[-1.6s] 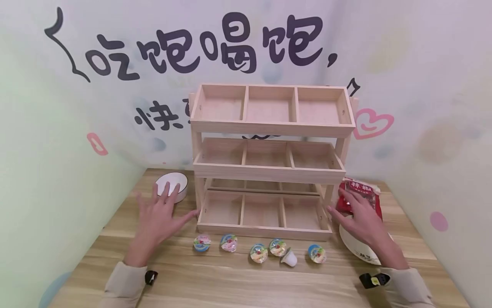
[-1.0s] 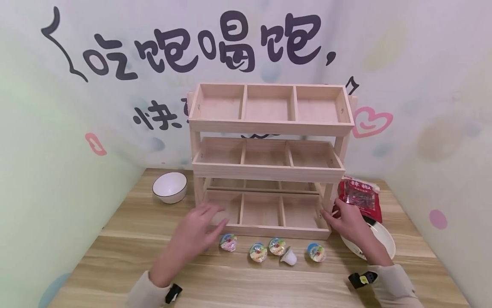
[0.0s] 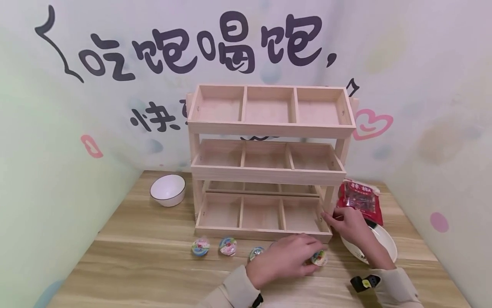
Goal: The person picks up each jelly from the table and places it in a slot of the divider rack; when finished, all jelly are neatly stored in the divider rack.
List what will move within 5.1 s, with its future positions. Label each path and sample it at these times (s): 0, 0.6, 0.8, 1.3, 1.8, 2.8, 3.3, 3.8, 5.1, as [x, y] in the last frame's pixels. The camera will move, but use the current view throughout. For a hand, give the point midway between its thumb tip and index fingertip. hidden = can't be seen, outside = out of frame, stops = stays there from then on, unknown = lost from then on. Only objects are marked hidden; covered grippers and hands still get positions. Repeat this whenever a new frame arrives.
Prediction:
orange jelly cup with blue lid: [318, 257] [314, 258] [314, 259] [310, 243] [299, 220] [295, 218] [296, 217] [294, 218] [292, 218]
left hand: [322, 257] [319, 259] [317, 259] [314, 242] [306, 224] [295, 221] [294, 223] [293, 223] [292, 254]

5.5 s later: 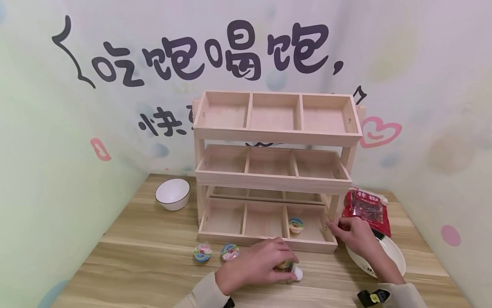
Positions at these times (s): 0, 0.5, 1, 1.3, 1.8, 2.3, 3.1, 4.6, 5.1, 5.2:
white jelly cup: [296, 274] [296, 276] [303, 277] [305, 265] [306, 243] [311, 228] stops
left hand: [295, 270] [297, 278] [303, 279] [305, 268] [310, 245] [315, 230] [317, 227] [309, 225] [292, 246] [289, 250]

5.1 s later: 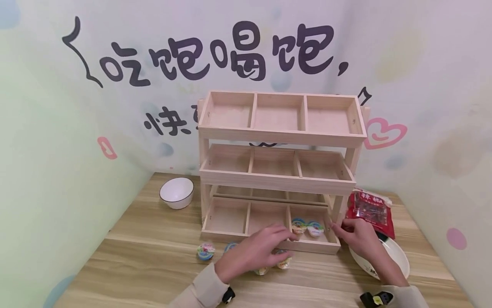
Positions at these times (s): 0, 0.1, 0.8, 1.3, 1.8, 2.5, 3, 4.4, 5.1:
yellow jelly cup: [283, 259] [283, 259] [281, 258] [282, 257] [286, 249] [276, 222] [278, 222] stops
left hand: [294, 246] [292, 250] [287, 259] [287, 258] [292, 248] [281, 222] [282, 223] [282, 226] [265, 248]

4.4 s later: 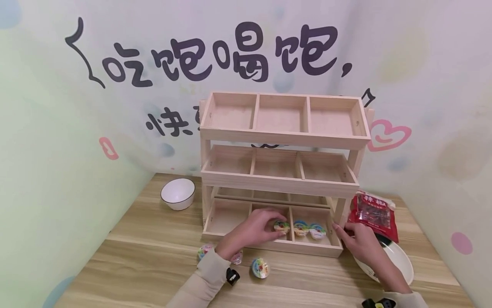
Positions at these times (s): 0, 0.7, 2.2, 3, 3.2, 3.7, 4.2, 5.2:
yellow jelly cup: [261, 268] [261, 268] [263, 261] [267, 252] [267, 246] [268, 229] [267, 221] [264, 226]
left hand: [284, 228] [267, 251] [271, 267] [272, 256] [272, 249] [272, 231] [271, 222] [269, 229]

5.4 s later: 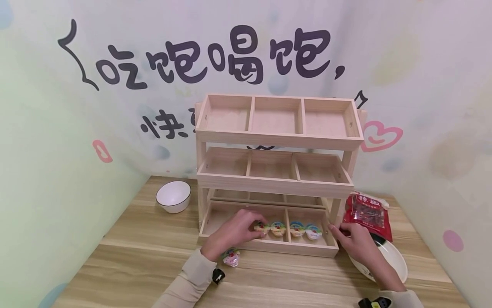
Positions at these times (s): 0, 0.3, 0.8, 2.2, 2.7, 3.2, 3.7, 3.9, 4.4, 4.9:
pink jelly cup: [231, 258] [231, 258] [231, 258] [231, 257] [231, 257] [237, 252] [241, 237] [236, 222] [235, 219] [235, 224]
left hand: [266, 230] [266, 230] [260, 226] [236, 257] [236, 258] [240, 255] [242, 237] [240, 225] [239, 218] [237, 224]

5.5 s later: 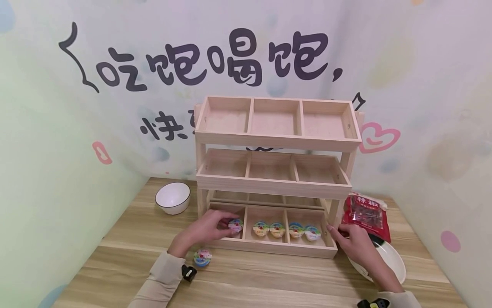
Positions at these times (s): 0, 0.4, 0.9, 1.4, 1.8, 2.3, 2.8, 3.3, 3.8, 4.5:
jelly cup with pink and blue lid: [202, 258] [202, 258] [202, 258] [202, 258] [202, 258] [201, 255] [201, 260] [202, 260] [214, 240] [224, 218]
left hand: [236, 226] [237, 225] [233, 222] [219, 237] [208, 253] [207, 254] [203, 265] [208, 262] [222, 240] [232, 218]

